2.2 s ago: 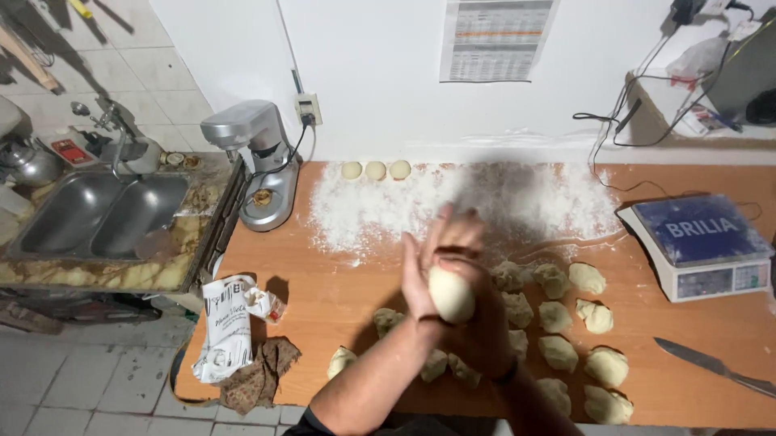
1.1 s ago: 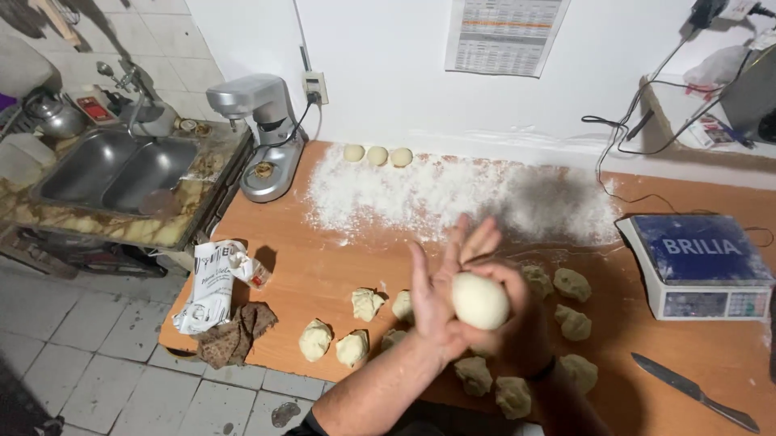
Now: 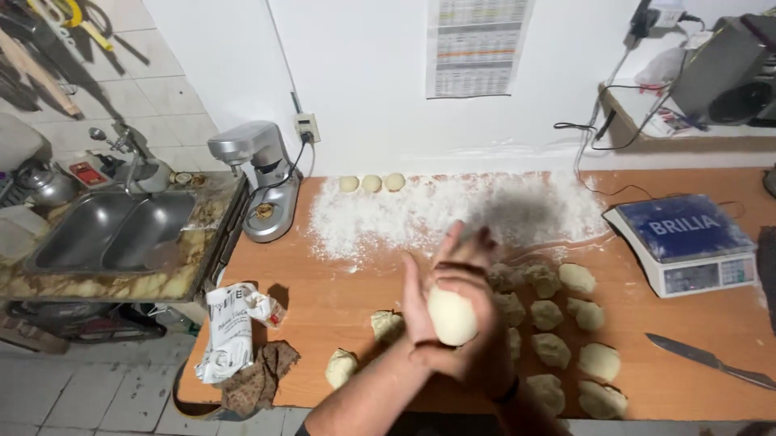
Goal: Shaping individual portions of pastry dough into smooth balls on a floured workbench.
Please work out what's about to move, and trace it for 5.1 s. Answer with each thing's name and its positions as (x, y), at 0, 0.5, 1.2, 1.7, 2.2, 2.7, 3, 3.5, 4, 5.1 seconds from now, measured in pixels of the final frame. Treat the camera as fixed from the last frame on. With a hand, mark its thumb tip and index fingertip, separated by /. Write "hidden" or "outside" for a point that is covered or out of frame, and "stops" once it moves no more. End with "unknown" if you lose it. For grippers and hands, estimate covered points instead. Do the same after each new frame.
smooth dough ball: (451, 315) (378, 303) (322, 306) (356, 272) (401, 235) (415, 241) (425, 166) (423, 167) (428, 173) (416, 191)
pale dough portion: (431, 323) (431, 323) (431, 323) (431, 323) (431, 323) (431, 323) (431, 323) (431, 323) (431, 323) (429, 371)
left hand: (402, 258)/(446, 229) (337, 259)/(399, 236) (318, 281)/(365, 256) (331, 261)/(372, 239) (326, 223)/(328, 216) (343, 361)/(326, 329) (347, 370)/(328, 333) (347, 368)/(330, 334) (348, 376)/(331, 340) (355, 366)/(352, 349)
right hand: (422, 359)/(452, 290) (330, 373)/(362, 289) (319, 352)/(334, 285) (350, 321)/(362, 274) (389, 263)/(396, 239) (412, 255)/(414, 244) (420, 180)/(426, 171) (437, 185)/(428, 176) (437, 194)/(429, 190) (427, 391)/(437, 375)

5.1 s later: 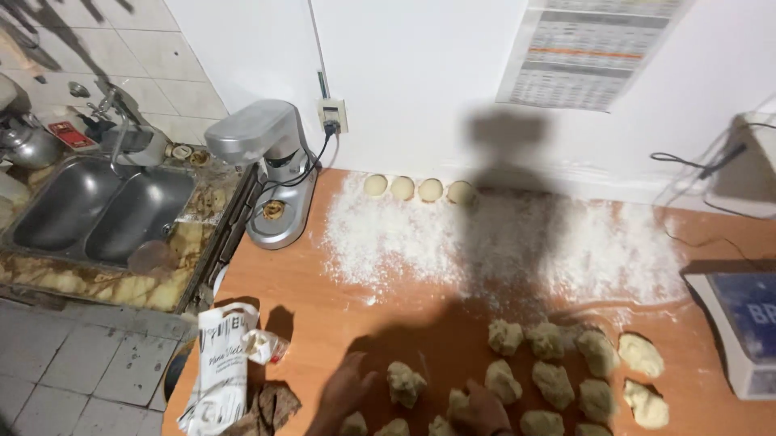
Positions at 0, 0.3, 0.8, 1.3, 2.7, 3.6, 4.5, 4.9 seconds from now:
pale dough portion: (461, 406) (409, 380) (455, 387) (532, 431) outside (490, 417) outside outside
left hand: (376, 379)/(373, 357) (398, 346)/(410, 350) (439, 359)/(456, 360) (507, 405)/(512, 404) (549, 384)/(554, 380) (483, 350)/(484, 360) (499, 393)/(514, 412) (538, 408)/(530, 406)
right hand: (451, 412)/(463, 393) (427, 376)/(427, 365) (476, 368)/(470, 372) (533, 380)/(547, 383) (590, 390)/(578, 392) (491, 364)/(499, 363) (525, 392)/(509, 388) (552, 389)/(533, 374)

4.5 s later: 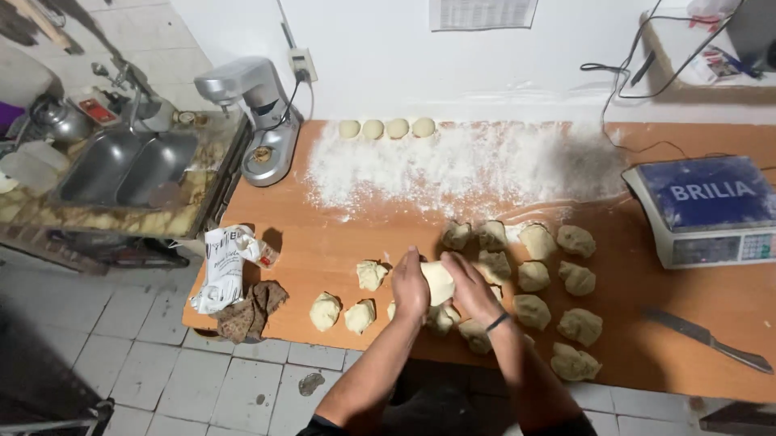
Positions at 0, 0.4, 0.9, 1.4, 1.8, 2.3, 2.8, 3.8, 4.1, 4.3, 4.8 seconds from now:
pale dough portion: (435, 282) (453, 281) (434, 274) (404, 265) (423, 244) (425, 245) (450, 253) (426, 263) (395, 259) (388, 244) (388, 253)
left hand: (418, 249)/(434, 268) (444, 252)/(446, 262) (422, 248)/(426, 262) (389, 236)/(407, 221) (407, 219)/(437, 214) (379, 207)/(429, 183) (407, 215)/(456, 194) (376, 214)/(428, 187) (362, 211)/(406, 189) (355, 213)/(398, 194) (344, 215)/(391, 192)
right hand: (444, 254)/(436, 260) (468, 255)/(460, 254) (446, 246)/(438, 249) (425, 241)/(424, 235) (424, 238)/(425, 220) (401, 270)/(431, 211) (437, 283)/(452, 229) (406, 295)/(421, 240) (362, 288)/(378, 234) (354, 257)/(369, 223) (348, 265)/(360, 227)

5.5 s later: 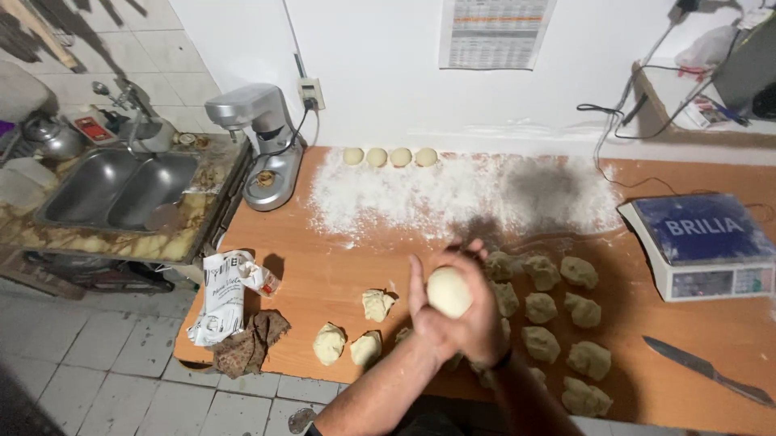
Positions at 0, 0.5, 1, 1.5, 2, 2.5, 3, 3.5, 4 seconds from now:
pale dough portion: (449, 292) (487, 313) (480, 314) (452, 287) (410, 297) (396, 312) (449, 308) (487, 318) (476, 326)
left hand: (402, 258)/(455, 241) (413, 272)/(459, 236) (424, 263)/(469, 231) (401, 257)/(450, 230) (346, 256)/(390, 219) (350, 255)/(400, 223) (381, 269)/(429, 235) (415, 279)/(458, 239) (413, 262)/(450, 226)
right hand: (414, 339)/(433, 276) (463, 336)/(482, 281) (463, 343)/(473, 280) (412, 339)/(431, 276) (383, 343)/(401, 277) (371, 349)/(379, 288) (420, 333)/(437, 272) (462, 347)/(476, 287) (454, 353)/(468, 288)

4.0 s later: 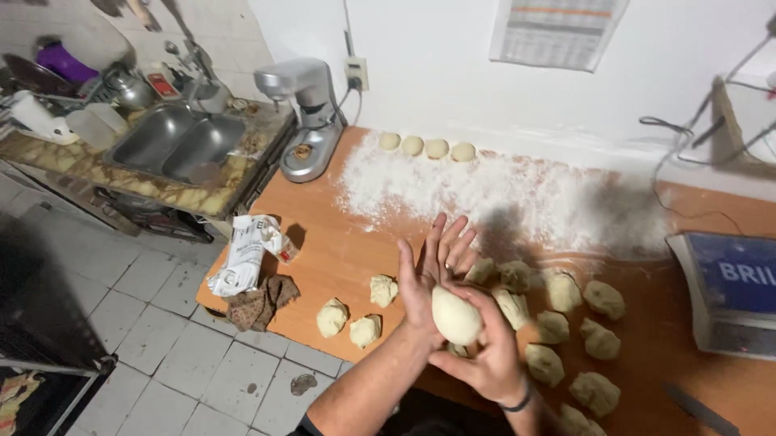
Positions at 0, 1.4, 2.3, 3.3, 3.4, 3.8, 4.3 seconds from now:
pale dough portion: (456, 316) (477, 302) (512, 281) (492, 117) (496, 124) (480, 150) (491, 144)
left hand: (404, 242)/(451, 212) (442, 265)/(482, 248) (396, 250)/(419, 233) unknown
right hand: (426, 338)/(452, 276) (446, 327)/(474, 266) (550, 262)/(519, 254) (489, 121)/(512, 113) (487, 127)/(496, 127) (482, 163)/(492, 148) (480, 189)/(489, 185)

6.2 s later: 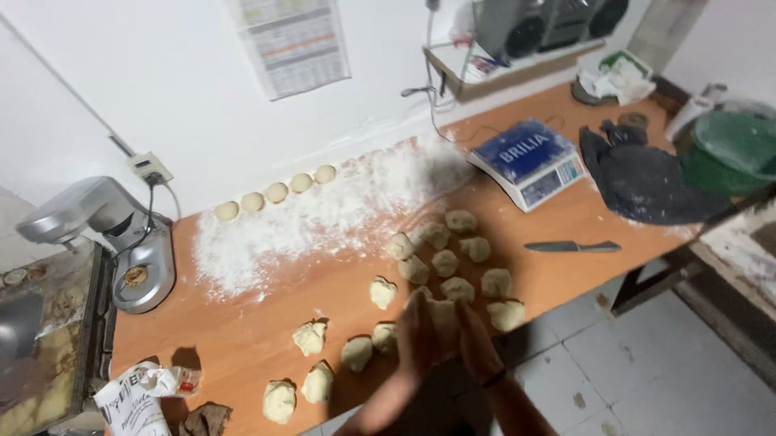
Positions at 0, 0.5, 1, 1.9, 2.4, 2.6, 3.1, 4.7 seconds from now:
pale dough portion: (444, 325) (497, 340) (505, 338) (494, 325) (492, 309) (493, 308) (502, 290) (404, 324)
left hand: (438, 303)/(440, 305) (482, 307)/(489, 327) (500, 320)/(489, 326) (477, 298)/(478, 290) (475, 293)/(480, 290) (481, 280)/(492, 284) (494, 256)/(507, 272) (384, 288)/(386, 301)
right hand: (461, 305)/(451, 299) (517, 320)/(500, 320) (524, 317)/(515, 314) (515, 301)/(511, 313) (516, 290)/(515, 310) (503, 285)/(493, 294) (504, 269)/(504, 270) (424, 301)/(410, 311)

